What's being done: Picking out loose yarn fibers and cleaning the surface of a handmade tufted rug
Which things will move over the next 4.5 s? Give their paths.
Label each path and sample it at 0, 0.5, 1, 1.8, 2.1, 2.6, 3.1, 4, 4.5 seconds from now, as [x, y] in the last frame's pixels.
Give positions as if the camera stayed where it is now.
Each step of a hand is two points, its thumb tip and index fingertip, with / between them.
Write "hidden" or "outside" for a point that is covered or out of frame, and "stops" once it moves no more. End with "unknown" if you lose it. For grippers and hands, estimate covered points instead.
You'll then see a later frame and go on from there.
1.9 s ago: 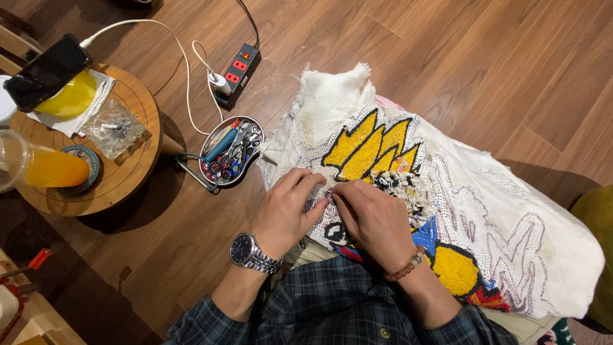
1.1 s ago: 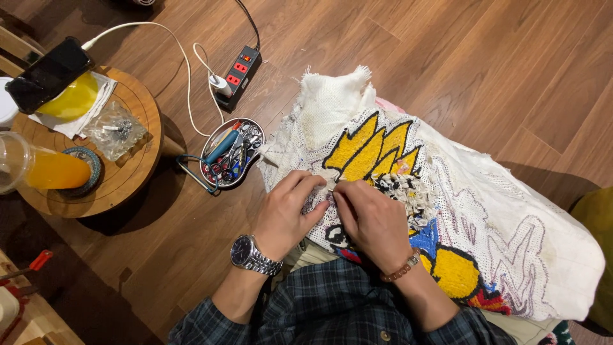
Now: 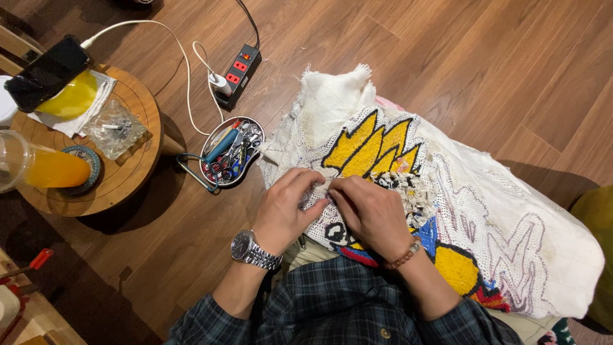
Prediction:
right hand: [335, 191]/[328, 187] [339, 196]/[333, 194] [344, 197]/[335, 193] [337, 196]/[329, 194] [341, 195]/[331, 189] [342, 197]/[334, 194] [341, 200]/[333, 197] [337, 203]/[334, 200] [341, 198]/[334, 198]

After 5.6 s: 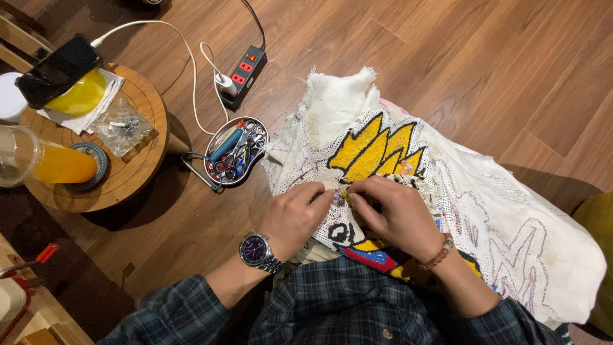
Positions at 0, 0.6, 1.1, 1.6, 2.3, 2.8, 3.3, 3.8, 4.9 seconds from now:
left hand: [326, 198]/[331, 192] [325, 188]/[326, 184] [320, 194]/[322, 191] [326, 192]/[327, 191] [351, 215]/[357, 207] [311, 182]/[282, 156] [292, 169]/[287, 166] [349, 224]/[322, 156] [342, 193]/[351, 171]
right hand: [356, 201]/[349, 194] [361, 196]/[356, 190] [363, 195]/[357, 190] [363, 195]/[357, 190] [364, 194]/[358, 189] [348, 205]/[340, 195] [345, 205]/[340, 199] [448, 174]/[440, 162] [427, 203]/[418, 189]

